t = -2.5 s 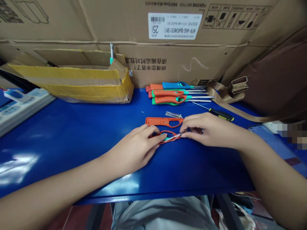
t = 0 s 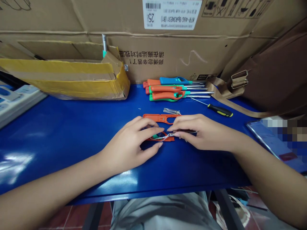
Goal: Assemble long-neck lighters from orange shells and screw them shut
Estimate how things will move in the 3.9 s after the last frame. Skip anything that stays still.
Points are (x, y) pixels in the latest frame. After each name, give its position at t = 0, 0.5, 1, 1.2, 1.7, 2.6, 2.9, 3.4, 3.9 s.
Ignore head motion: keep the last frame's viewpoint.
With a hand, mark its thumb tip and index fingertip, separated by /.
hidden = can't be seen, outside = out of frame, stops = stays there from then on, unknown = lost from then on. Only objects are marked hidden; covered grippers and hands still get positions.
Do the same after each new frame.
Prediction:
orange lighter shell with trigger and wires: (151, 135) (145, 137) (144, 137) (144, 137) (143, 135) (142, 136) (140, 137) stops
metal lighter neck tube: (184, 133) (176, 138) (175, 138) (174, 139) (172, 136) (171, 138) (169, 139) stops
left hand: (160, 142)/(167, 133) (164, 142)/(166, 140) (163, 141)/(165, 142) (162, 142)/(163, 143) (163, 140)/(165, 140) (160, 141)/(163, 139) (157, 141)/(162, 136) (159, 141)/(164, 138) (157, 141)/(164, 138)
right hand: (176, 134)/(167, 137) (169, 139)/(168, 143) (169, 142)/(166, 141) (168, 143)/(168, 143) (167, 139)/(168, 138) (167, 140)/(168, 141) (166, 141)/(166, 143) (165, 140)/(164, 143) (167, 141)/(167, 141)

